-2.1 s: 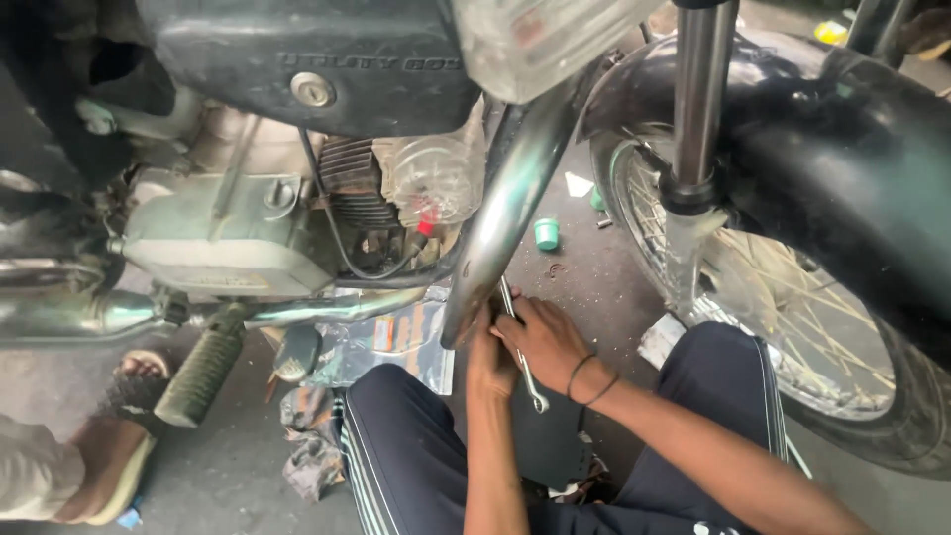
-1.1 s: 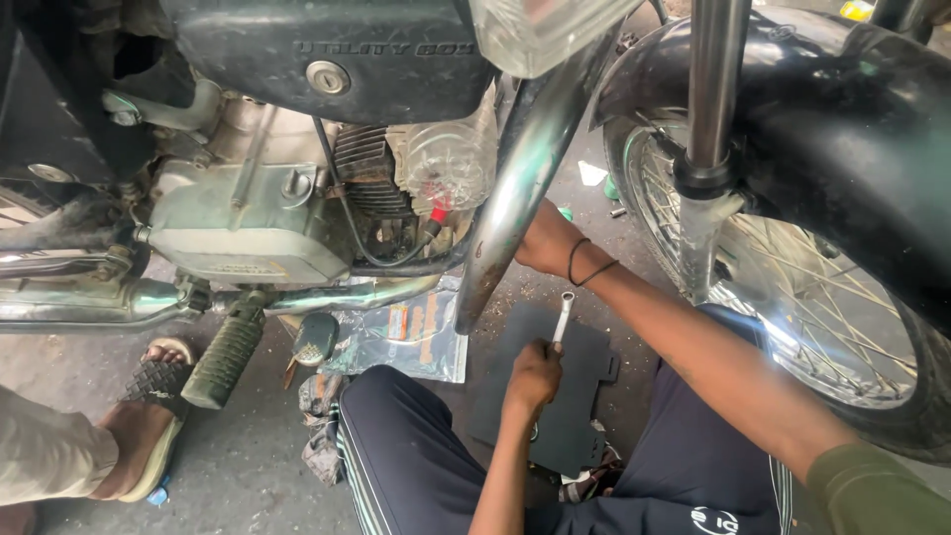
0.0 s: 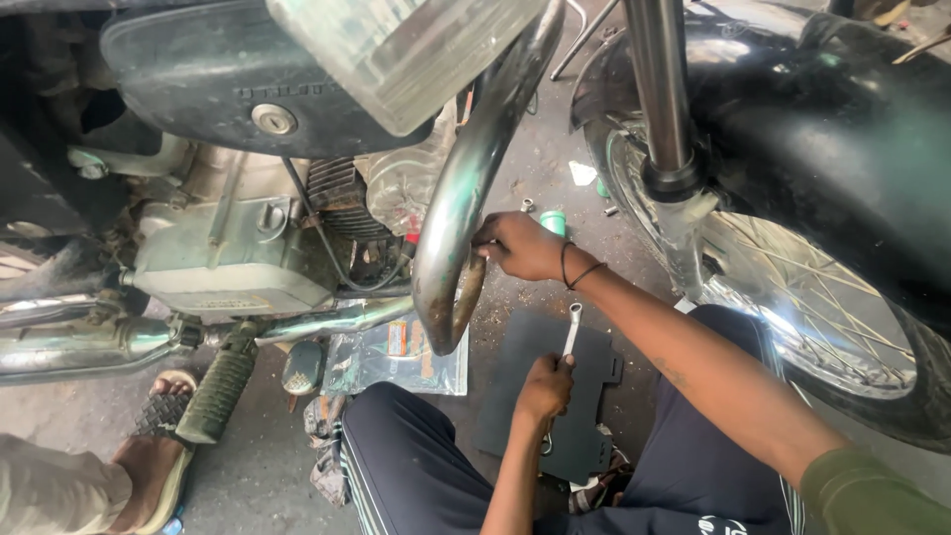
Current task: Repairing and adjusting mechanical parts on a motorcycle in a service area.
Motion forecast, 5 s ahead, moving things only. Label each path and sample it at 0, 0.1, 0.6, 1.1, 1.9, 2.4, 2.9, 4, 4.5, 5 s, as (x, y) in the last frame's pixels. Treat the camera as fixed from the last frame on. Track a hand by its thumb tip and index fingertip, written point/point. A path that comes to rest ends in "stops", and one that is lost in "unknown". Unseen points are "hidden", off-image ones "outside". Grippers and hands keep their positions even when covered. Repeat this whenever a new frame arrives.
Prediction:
long silver ring spanner: (563, 372) (564, 373) (564, 371) (551, 375) (550, 369) (516, 363) (577, 313) (501, 167) (497, 168) (493, 170)
small metal bolt: (492, 242) (483, 249) (487, 248) (491, 247) hidden hidden hidden (541, 350) stops
left hand: (572, 355)/(573, 370) (574, 356)/(575, 370) (574, 353)/(574, 369) (558, 357)/(560, 374) (557, 350)/(559, 363) (524, 344)/(525, 356) (574, 318)/(562, 301) (443, 258)/(388, 272) (432, 264)/(394, 267) (460, 259)/(431, 274)
right hand: (481, 255)/(477, 244) (484, 253)/(477, 247) (476, 258)/(472, 243) (481, 261)/(478, 246) (482, 259)/(477, 249) (574, 300)/(576, 291) (578, 329)/(559, 322) (507, 177)/(503, 184) (482, 185)/(485, 200) (490, 183)/(485, 186)

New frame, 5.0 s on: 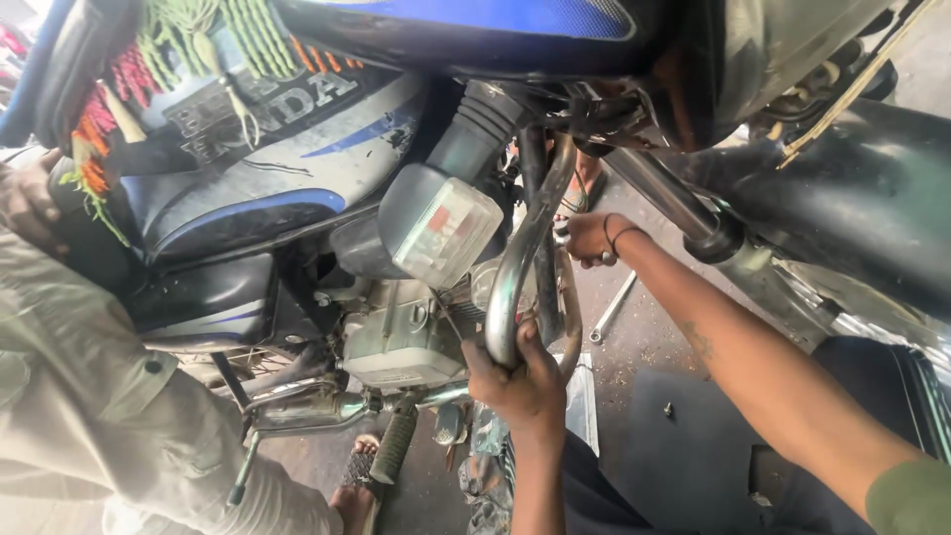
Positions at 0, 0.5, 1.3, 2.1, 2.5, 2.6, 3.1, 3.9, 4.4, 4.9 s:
long silver ring spanner: (575, 242) (610, 272) (583, 253) (578, 245) (576, 238) (572, 235) (574, 231) (580, 214) (572, 202) (578, 197)
left hand: (519, 318)/(502, 331) (515, 319)/(492, 328) (505, 324)/(485, 349) (508, 325)/(487, 351) (510, 334)/(490, 356) (508, 337)/(487, 356) (517, 334)/(494, 349) (510, 328)/(491, 348) stops
right hand: (574, 253)/(571, 257) (603, 281)/(599, 281) (588, 265)/(583, 269) (579, 251)/(584, 262) (578, 241)/(580, 251) (574, 235)/(575, 243) (572, 222)/(564, 231) (587, 205)/(584, 215) (569, 171)/(569, 198) (570, 185)/(570, 190)

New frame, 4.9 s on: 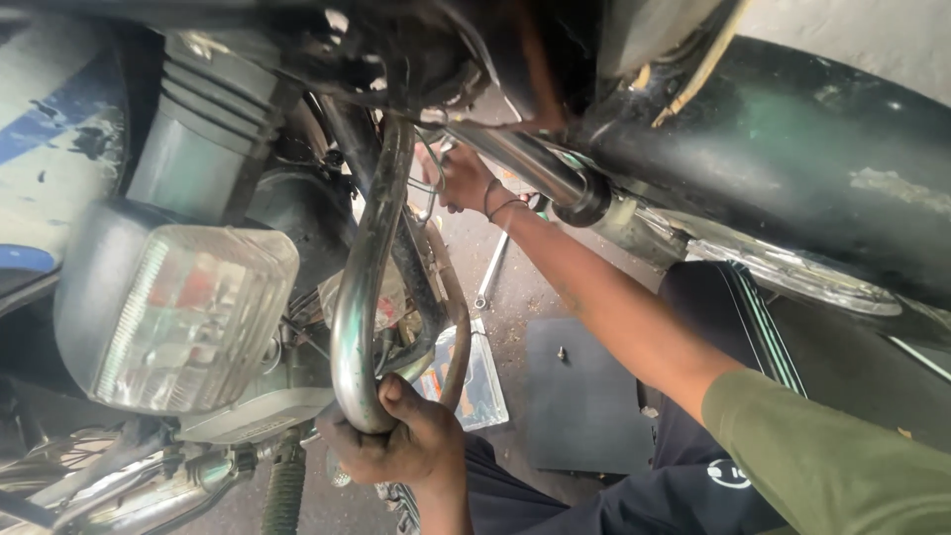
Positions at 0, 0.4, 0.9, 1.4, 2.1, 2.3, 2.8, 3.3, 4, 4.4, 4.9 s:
long silver ring spanner: (437, 171) (440, 172) (531, 267) (652, 367) (623, 433) (589, 414) (528, 284) (458, 253) (468, 259) (458, 250) (455, 243)
left hand: (391, 382)/(374, 400) (392, 380)/(377, 399) (392, 376)/(369, 393) (437, 398)/(359, 417) (559, 394)/(543, 365) (552, 384)/(536, 361) unknown
right hand: (425, 159)/(426, 164) (420, 164)/(434, 192) (554, 242)/(530, 259) (659, 404)/(639, 362) (629, 467)/(619, 445) (651, 411)/(609, 369) (520, 303)/(521, 312) (464, 272)/(463, 271) (457, 259)/(456, 268) (456, 260)/(461, 256) (464, 278)/(465, 248)

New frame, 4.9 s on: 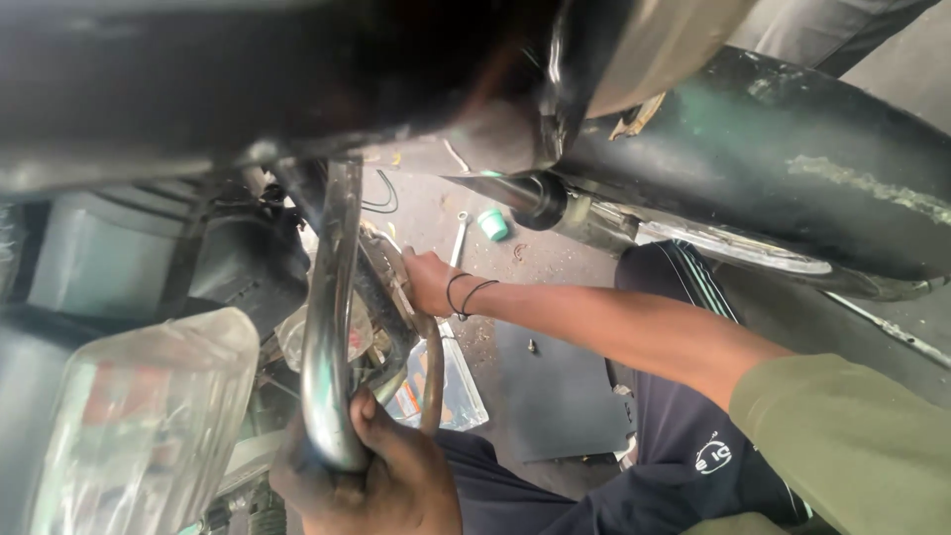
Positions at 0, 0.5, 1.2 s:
long silver ring spanner: (403, 256) (401, 254) (474, 266)
right hand: (417, 290)/(414, 259) (413, 286)/(412, 266) (468, 259)/(455, 251)

